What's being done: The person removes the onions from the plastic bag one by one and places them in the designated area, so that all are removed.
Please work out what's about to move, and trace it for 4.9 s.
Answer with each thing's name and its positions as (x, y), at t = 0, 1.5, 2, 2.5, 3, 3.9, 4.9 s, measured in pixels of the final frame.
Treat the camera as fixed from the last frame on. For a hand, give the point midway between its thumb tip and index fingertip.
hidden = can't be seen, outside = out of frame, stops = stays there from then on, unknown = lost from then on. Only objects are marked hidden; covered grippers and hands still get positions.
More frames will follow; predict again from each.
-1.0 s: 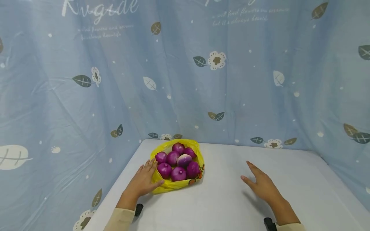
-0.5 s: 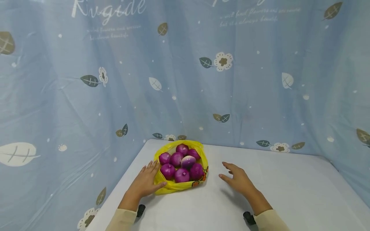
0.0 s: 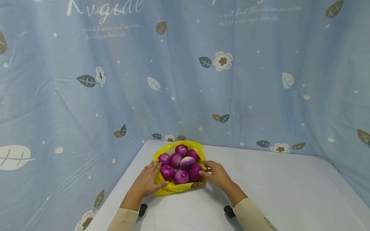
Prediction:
purple onion: (196, 173) (208, 168) (220, 164) (225, 163) stops
right hand: (199, 168) (209, 166) (223, 163) (227, 162) (226, 163) (226, 162) (215, 159)

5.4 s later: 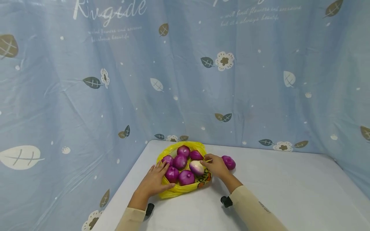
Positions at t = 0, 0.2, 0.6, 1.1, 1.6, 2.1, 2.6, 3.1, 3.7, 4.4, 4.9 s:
white and purple onion: (197, 167) (197, 168) (197, 167) (198, 168) (200, 167) (202, 168) (206, 166) (214, 165) (239, 162) (251, 164) (254, 165)
right hand: (201, 161) (197, 164) (196, 166) (198, 166) (200, 167) (202, 167) (206, 166) (215, 164) (241, 160) (256, 163) (257, 164)

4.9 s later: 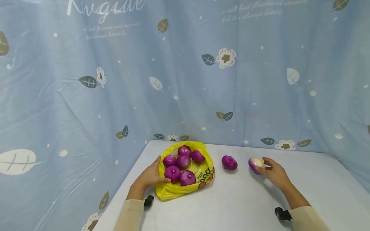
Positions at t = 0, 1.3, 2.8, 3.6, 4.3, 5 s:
white and purple onion: (257, 166) (252, 164) (249, 166) (257, 168) (257, 169) (258, 166)
right hand: (260, 164) (253, 164) (252, 165) (257, 165) (258, 162) (235, 159)

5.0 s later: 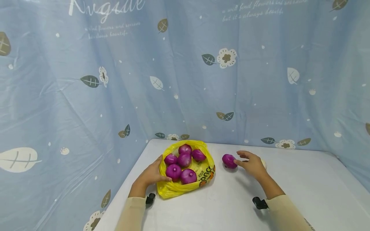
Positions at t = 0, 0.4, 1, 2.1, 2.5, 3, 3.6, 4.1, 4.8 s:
purple onion: (188, 176) (188, 176) (188, 176) (189, 177) (191, 176) (199, 173) (213, 169) (230, 164) (253, 163)
right hand: (235, 158) (216, 162) (196, 170) (188, 177) (190, 175) (197, 171) (213, 168) (232, 163) (256, 160)

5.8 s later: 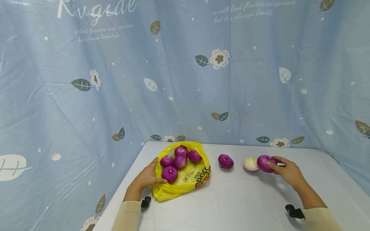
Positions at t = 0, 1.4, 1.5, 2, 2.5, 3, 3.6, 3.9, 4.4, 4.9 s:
purple onion: (267, 164) (277, 166) stops
right hand: (271, 161) (285, 162) (284, 162) (282, 165) (281, 166) (281, 166) (277, 159) (262, 158) (241, 158) (222, 158)

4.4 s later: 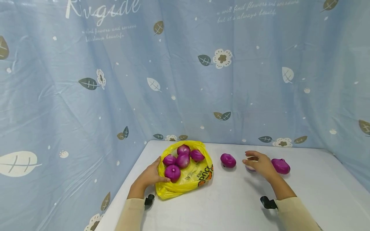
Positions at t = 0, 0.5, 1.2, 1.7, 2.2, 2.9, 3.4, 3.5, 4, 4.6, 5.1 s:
purple onion: (172, 173) (172, 173) (172, 173) (172, 173) (174, 173) (173, 173) (175, 174) (177, 175) (182, 174) (191, 174) (202, 174)
right hand: (244, 157) (224, 157) (198, 167) (183, 171) (176, 174) (172, 175) (174, 175) (176, 174) (182, 175) (191, 174) (203, 175)

